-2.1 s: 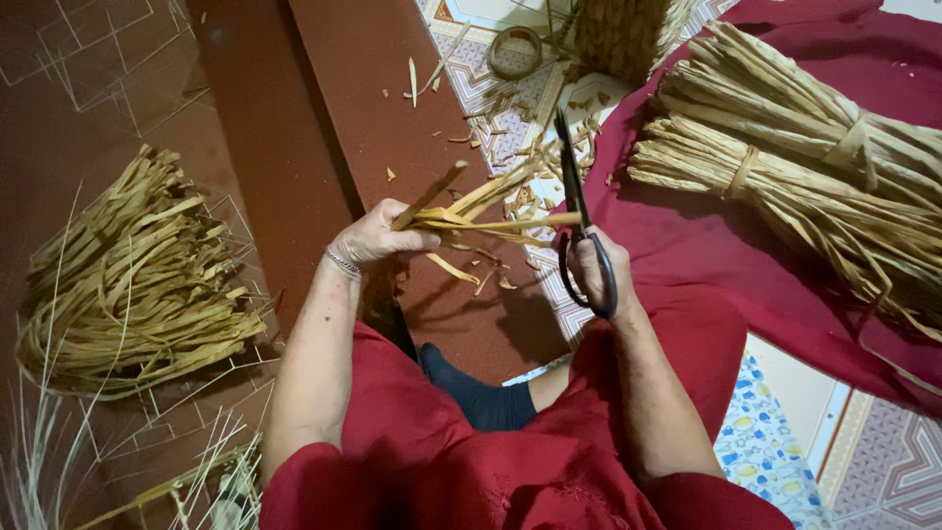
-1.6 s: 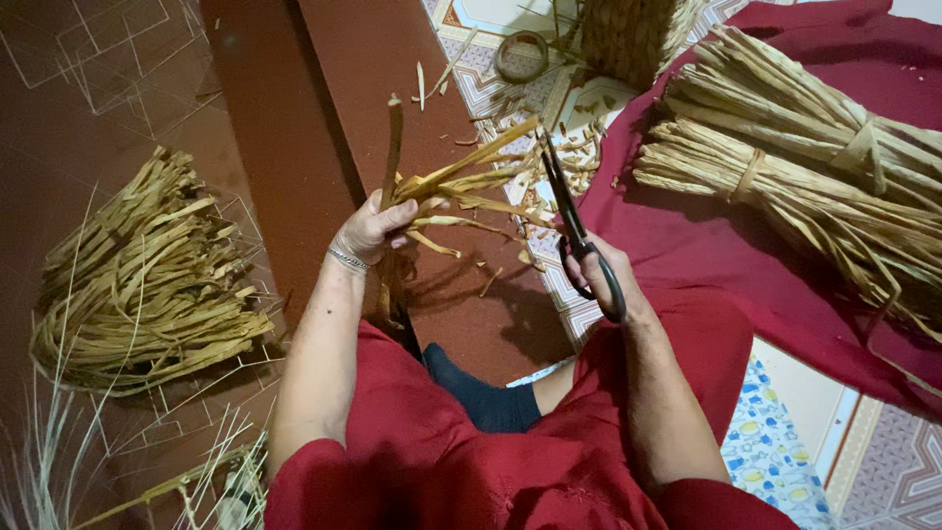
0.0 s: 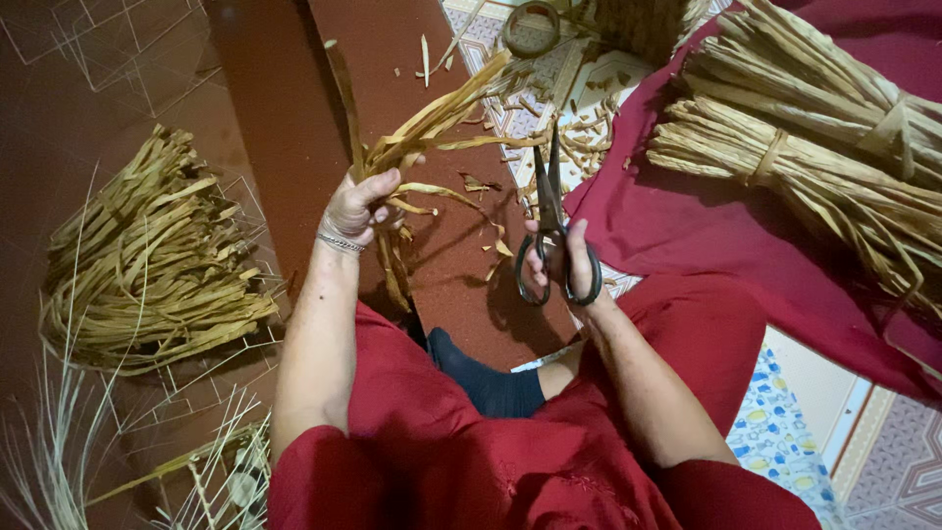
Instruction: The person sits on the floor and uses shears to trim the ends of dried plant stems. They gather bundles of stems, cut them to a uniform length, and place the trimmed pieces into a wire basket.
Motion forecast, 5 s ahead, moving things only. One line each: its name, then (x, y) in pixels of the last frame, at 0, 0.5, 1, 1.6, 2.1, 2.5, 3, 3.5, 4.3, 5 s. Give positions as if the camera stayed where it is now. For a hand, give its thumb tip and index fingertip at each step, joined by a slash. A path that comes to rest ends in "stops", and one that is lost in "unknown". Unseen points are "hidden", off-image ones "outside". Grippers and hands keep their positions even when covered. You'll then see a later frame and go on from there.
black metal shears: (551, 221) (584, 209) (487, 259) (522, 262) (506, 272) (515, 279) (515, 279) (515, 279) (511, 273) (575, 216)
loose bunch of dried stems: (380, 162) (363, 147) (368, 157) (410, 167) (476, 181) (518, 215) (535, 223) (523, 223) (459, 176) (432, 163)
left hand: (392, 175)/(409, 152) (377, 155)/(395, 138) (388, 157)/(399, 133) (397, 156)/(436, 151) (478, 197)/(475, 167) (496, 224)/(527, 191) (503, 224)/(537, 198) (526, 242)/(519, 182) (460, 189)/(461, 175) (436, 174)/(437, 167)
right hand: (587, 222)/(528, 226) (597, 211)/(555, 215) (520, 271)/(474, 261) (510, 278)/(529, 260) (513, 291)/(523, 264) (535, 240)/(523, 209) (555, 212)/(539, 187) (554, 218)/(548, 197) (536, 279)/(533, 264) (576, 237)/(566, 230)

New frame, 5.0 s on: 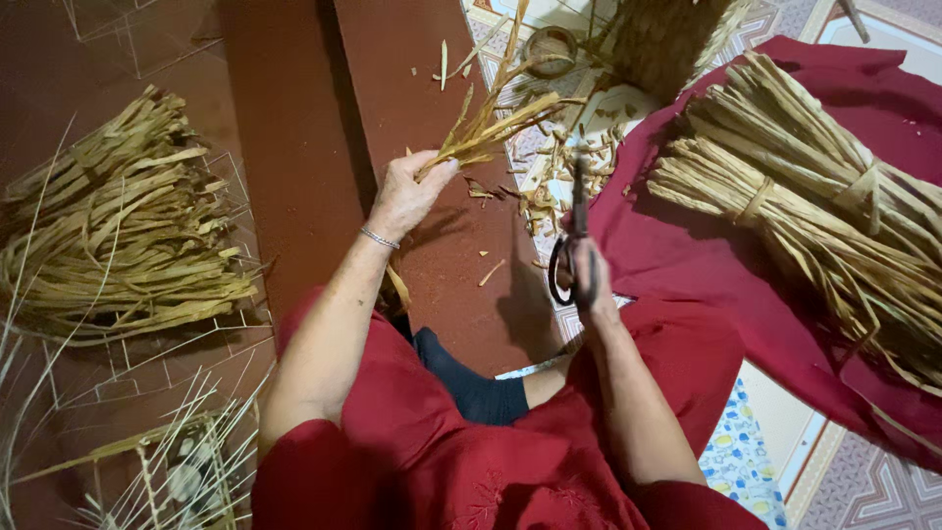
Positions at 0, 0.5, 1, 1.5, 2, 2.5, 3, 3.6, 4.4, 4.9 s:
black metal shears: (577, 224) (579, 228) (590, 229) (520, 259) (558, 249) stops
loose bunch of dried stems: (449, 155) (479, 178) (491, 196) (456, 171) (537, 234) (605, 258) (735, 273) (733, 291) (725, 298) (713, 280)
left hand: (452, 166)/(452, 159) (482, 185)/(477, 175) (491, 204)/(488, 188) (473, 196)/(470, 173) (522, 248)/(529, 230) (499, 253)/(518, 228) (622, 219)/(644, 208) (582, 189)/(589, 177) (534, 143)/(539, 134) (630, 155)/(641, 139)
right hand: (576, 244)/(564, 237) (607, 245)/(560, 217) (604, 239)/(571, 230) (524, 280)/(537, 253) (541, 243)/(525, 217) (762, 268)/(727, 272) outside/(935, 378) outside/(927, 425) (822, 367)/(820, 372) (736, 259)/(739, 256)

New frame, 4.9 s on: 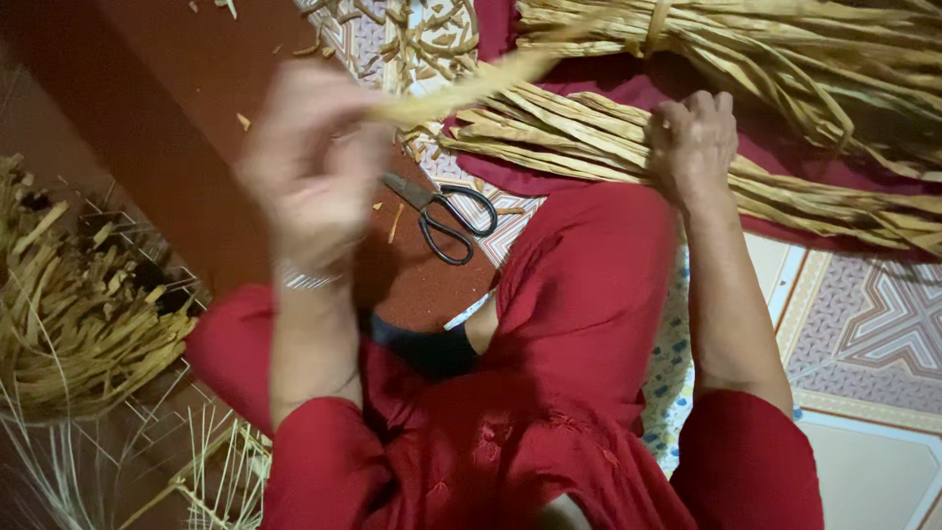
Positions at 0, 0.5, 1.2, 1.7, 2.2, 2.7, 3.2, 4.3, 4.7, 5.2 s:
loose bunch of dried stems: (648, 155) (616, 145) (626, 145) (657, 150) (718, 185) (718, 185) (718, 185) (724, 154) (714, 178) (780, 132)
tied bundle of dried stems: (736, 44) (736, 44) (736, 44) (736, 44) (736, 44) (754, 11) (739, 11) stops
left hand: (393, 124)/(384, 106) (530, 145)/(541, 139) (530, 165)/(549, 136) (537, 154)/(556, 129) (590, 90)/(640, 35) outside (607, 108)/outside (557, 126)/(564, 103) (553, 131)/(565, 115) (605, 96)/(628, 81)
right hand: (659, 122)/(660, 118) (640, 110)/(643, 106) (555, 109)/(566, 94) (755, 159)/(746, 156) (801, 132)/(779, 132) (830, 50)/(836, 92) (736, 182)/(790, 124) (830, 208)/(868, 200) (834, 252)/(843, 232) outside

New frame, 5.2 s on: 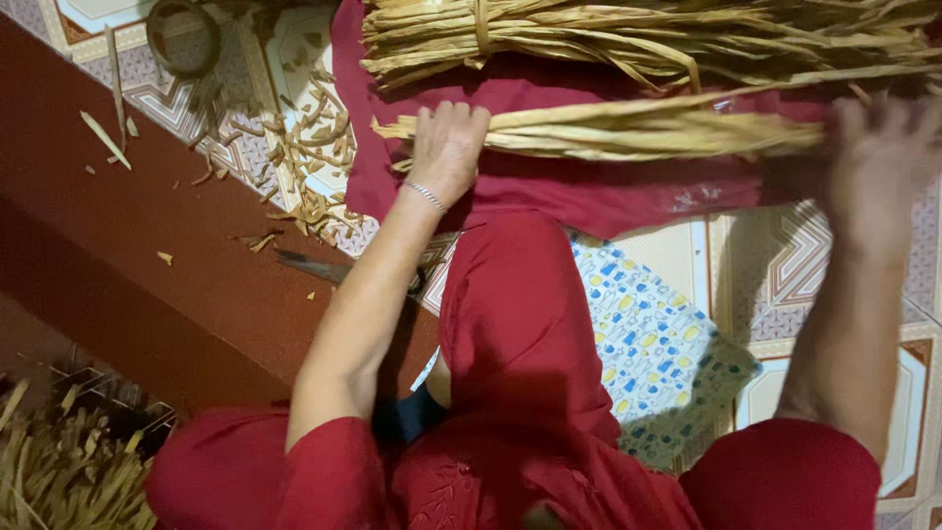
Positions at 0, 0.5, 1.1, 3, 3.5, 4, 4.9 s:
black metal shears: (339, 274) (339, 274) (339, 274) (380, 348) (394, 326) (379, 345) (394, 335)
loose bunch of dried stems: (626, 132) (628, 144) (612, 146) (526, 154) stops
left hand: (467, 141)/(479, 125) (387, 101)/(378, 71) (428, 127)/(411, 91) unknown
right hand: (793, 182)/(841, 116) (578, 178)/(573, 124) (559, 151)/(561, 125) (454, 302)/(453, 271) (474, 293)/(471, 260) (459, 309)/(448, 281) (468, 303)/(451, 271)

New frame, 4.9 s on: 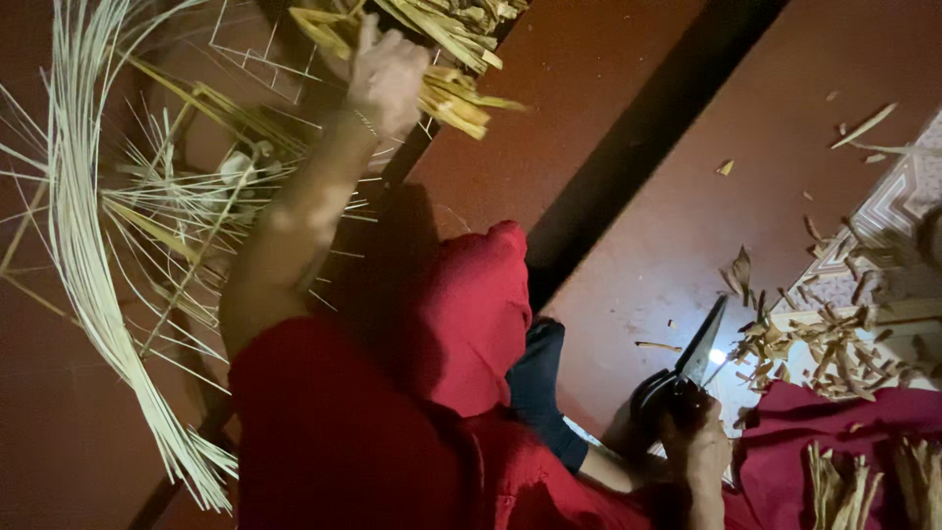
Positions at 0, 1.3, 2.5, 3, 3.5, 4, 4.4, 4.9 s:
black metal shears: (687, 375) (758, 416) (889, 477) (819, 425) (801, 406) (803, 404) (805, 405) (837, 443)
loose bunch of dried stems: (412, 81) (715, 319) (675, 309) stops
small handful of dried stems: hidden hidden hidden hidden (842, 328) (833, 330) (831, 326) (820, 252)
left hand: (420, 110)/(418, 82) (807, 354)/(828, 332) (783, 324)/(773, 320) (837, 343)/(841, 334) (835, 338)/(835, 335) (826, 341)/(820, 342) (828, 342)/(821, 341) (830, 274)/(824, 258)
right hand: (664, 413)/(700, 398) (744, 420)/(782, 419) (909, 500)/(885, 458) (801, 427)/(805, 416) (768, 415)/(813, 409) (770, 415)/(816, 411) (773, 415)/(815, 412) (838, 444)/(806, 422)

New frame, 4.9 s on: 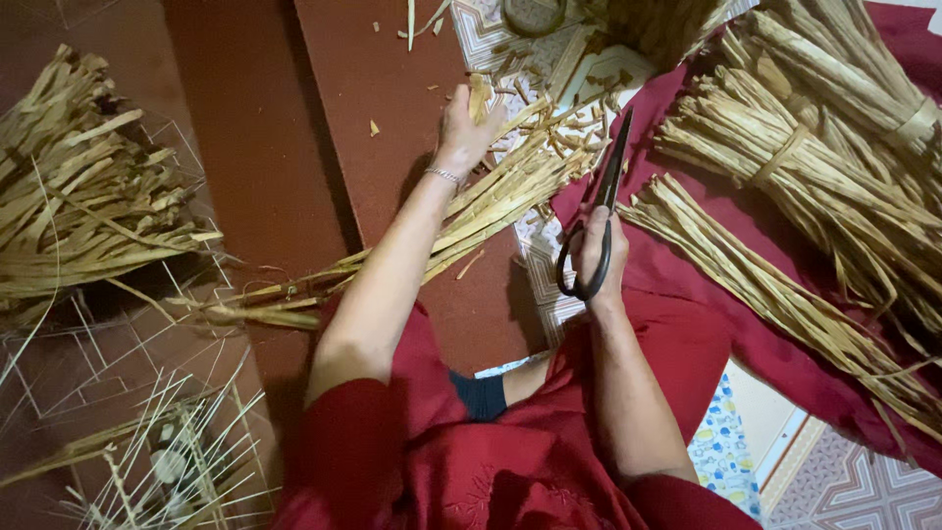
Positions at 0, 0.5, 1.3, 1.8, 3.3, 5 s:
black metal shears: (603, 206) (592, 205) (546, 212) (545, 211) (548, 215) (583, 209)
small handful of dried stems: (477, 100) (481, 124) (496, 154) (500, 150) (496, 150) (336, 154)
left hand: (497, 106)/(485, 100) (506, 123)/(502, 117) (520, 158)/(516, 155) (522, 161)/(517, 159) (522, 162)/(518, 152) (310, 22)/(318, 38)
right hand: (598, 209)/(580, 212) (587, 211)/(576, 228) (541, 239)/(547, 208) (540, 236)/(545, 211) (547, 242)/(545, 216) (581, 211)/(571, 229)

